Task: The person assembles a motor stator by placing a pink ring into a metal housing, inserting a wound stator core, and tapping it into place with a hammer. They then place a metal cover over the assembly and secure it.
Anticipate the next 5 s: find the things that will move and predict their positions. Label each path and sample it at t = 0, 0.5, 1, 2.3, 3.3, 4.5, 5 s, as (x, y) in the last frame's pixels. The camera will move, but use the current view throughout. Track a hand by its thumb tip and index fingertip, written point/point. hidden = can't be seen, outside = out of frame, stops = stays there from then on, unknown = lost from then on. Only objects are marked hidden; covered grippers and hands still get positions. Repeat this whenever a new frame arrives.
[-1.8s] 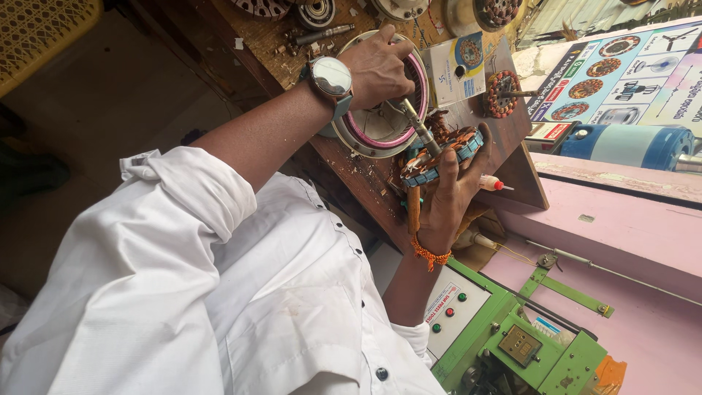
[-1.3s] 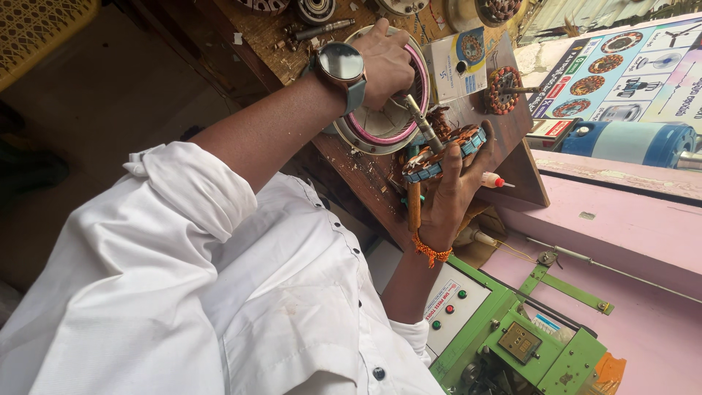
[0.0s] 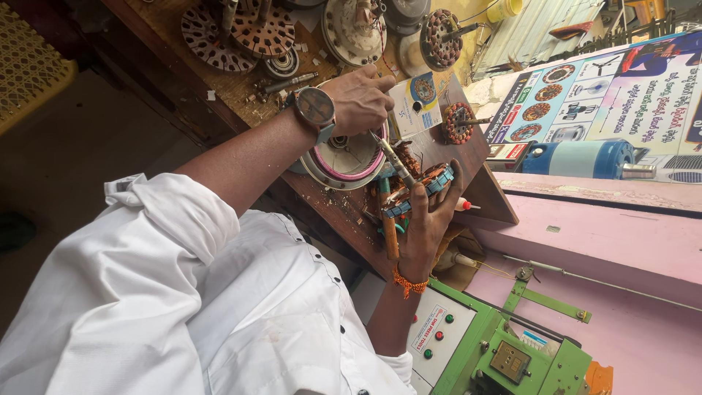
copper-wound stator with steel shaft: (417, 189) (420, 183) (410, 181) (407, 184) (390, 131) (357, 135) (349, 141)
left hand: (364, 130)/(361, 124) (371, 118)/(363, 117) (352, 130)/(347, 127) (350, 125)/(359, 133) (359, 75)/(353, 70) (344, 128)/(341, 71) (343, 140)/(336, 78)
right hand: (418, 183)/(454, 162) (425, 175)/(457, 153) (413, 172)/(444, 151) (407, 174)/(438, 153) (361, 146)/(393, 83) (366, 141)/(379, 84) (360, 148)/(373, 86)

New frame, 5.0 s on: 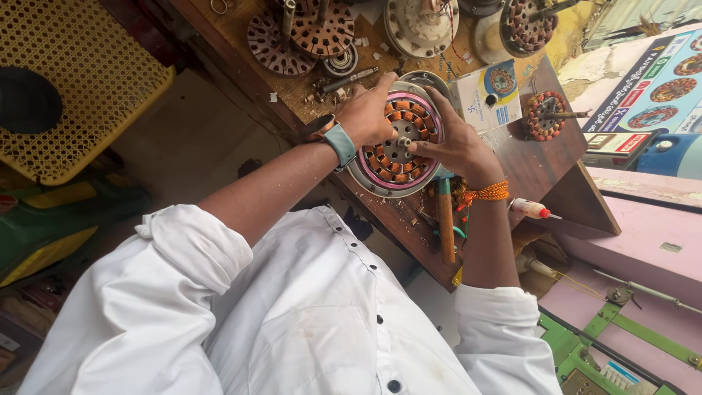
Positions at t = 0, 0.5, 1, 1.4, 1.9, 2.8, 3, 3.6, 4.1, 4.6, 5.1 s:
copper-wound stator with steel shaft: (399, 142) (403, 137) (401, 133) (402, 135) (404, 137) (401, 134) (402, 133) (395, 131) (379, 129) (372, 131) (388, 134)
blue-headed hammer with wooden handle: (445, 208) (444, 192) (465, 187) (484, 175) (446, 169) (472, 180) (486, 193) (472, 239) (459, 258) (458, 267) (427, 258)
left hand: (394, 140)/(391, 75) (392, 147)/(381, 69) (406, 130)/(389, 62) (387, 132)/(392, 69) (394, 136)/(396, 71) (382, 147)/(365, 71) (380, 142)/(369, 74) (419, 91)/(403, 76) (409, 123)/(398, 96) (408, 106)/(412, 91) (394, 133)/(395, 108)
right hand: (408, 151)/(428, 85) (430, 197)/(449, 188) (458, 185)/(472, 175) (474, 171)/(482, 166) (442, 173)/(451, 153) (467, 171)/(472, 169) (490, 177)/(490, 176) (486, 218)/(476, 212) (466, 245)/(456, 237) (460, 255)/(448, 253) (438, 246)/(423, 248)

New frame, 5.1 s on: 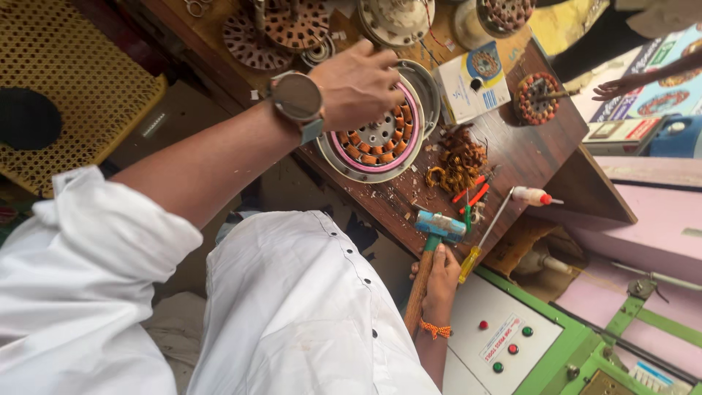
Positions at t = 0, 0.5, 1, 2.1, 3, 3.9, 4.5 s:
blue-headed hammer with wooden handle: (429, 256) (415, 261) (442, 256) (493, 185) stops
left hand: (381, 123)/(380, 96) (370, 122)/(349, 107) (392, 231)/(359, 202) (256, 198)/(254, 186) (318, 199)/(324, 195) (338, 214)/(344, 211) (257, 168)/(259, 166)
right hand: (442, 244)/(427, 247) (421, 252)/(409, 252) (453, 237)/(444, 245) (479, 210)/(478, 203) (441, 317)/(437, 307) (427, 319)/(424, 309) (416, 207)/(409, 192)

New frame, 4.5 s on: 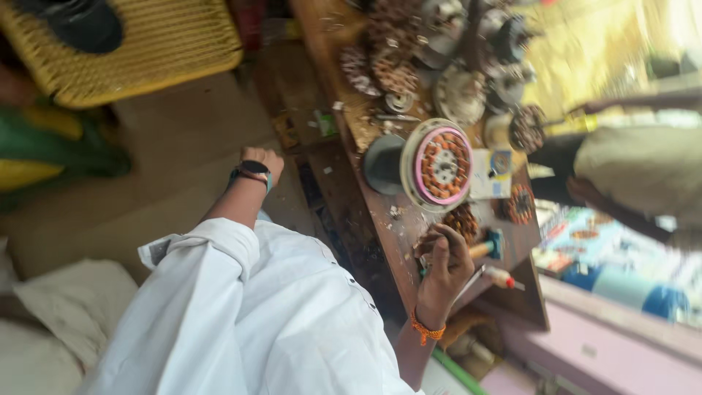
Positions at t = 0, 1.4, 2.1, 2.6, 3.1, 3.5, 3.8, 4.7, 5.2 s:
small green and white box: hidden (308, 148) (465, 358) (522, 249) (536, 241) stops
left hand: (274, 168)/(274, 167) (303, 169)/(306, 156) (425, 338)/(444, 326) (433, 269)/(430, 262) (474, 188)/(484, 185) (467, 143)/(475, 138) (417, 156)/(424, 151) (415, 147)/(421, 144) (424, 145)/(421, 128)
right hand: (441, 243)/(436, 231) (345, 312)/(345, 310) (460, 375)/(467, 366) (518, 250)/(528, 252) (551, 282)/(545, 278) (437, 282)/(433, 276) (399, 306)/(395, 301) (418, 226)/(427, 225) (454, 199)/(463, 190)

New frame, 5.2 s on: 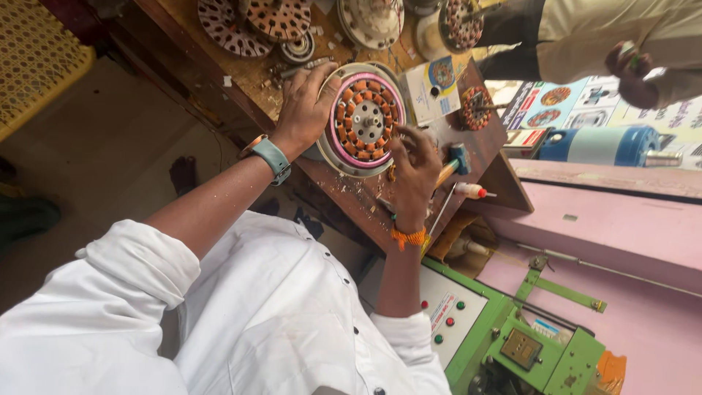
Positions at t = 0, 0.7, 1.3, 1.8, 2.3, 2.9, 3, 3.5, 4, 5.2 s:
left hand: (341, 86)/(333, 65) (341, 112)/(341, 74) (348, 110)/(335, 67) (345, 88)/(332, 61) (335, 103)/(326, 69) (336, 155)/(351, 140) (335, 153)/(349, 141) (326, 146)/(341, 145) (352, 153)/(352, 134) (350, 146)/(356, 124)
right hand: (392, 140)/(399, 126) (371, 130)/(379, 112) (413, 128)/(412, 121) (404, 130)/(402, 122) (375, 177)/(370, 172) (354, 203)/(349, 198) (356, 205)/(351, 200) (413, 229)/(412, 224) (409, 210)/(413, 205) (416, 221)/(413, 216)

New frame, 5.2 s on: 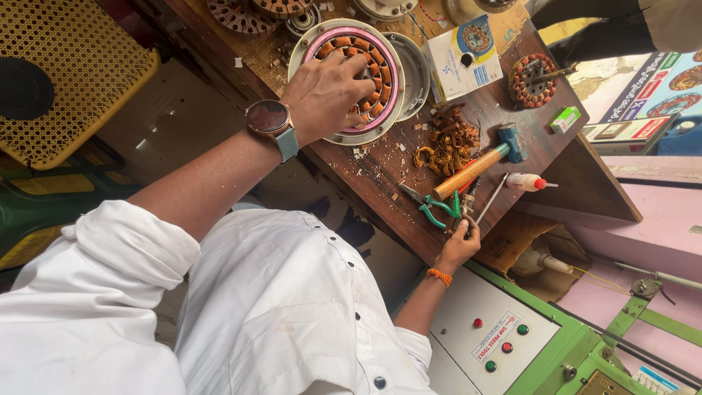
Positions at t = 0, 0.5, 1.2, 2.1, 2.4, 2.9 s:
round grey metal motor cover: (408, 76) (408, 76) (408, 76) (426, 76) (458, 104) (462, 163)
left hand: (359, 119)/(363, 94) (354, 113)/(348, 119) (305, 69)/(300, 71) (280, 71)/(281, 74) (367, 125)/(364, 117) (420, 137)/(465, 97)
right hand: (466, 221)/(463, 215) (462, 228)/(458, 222) (428, 172)/(425, 166) (426, 114)/(435, 96) (464, 163)/(473, 152) (488, 234)/(492, 237)

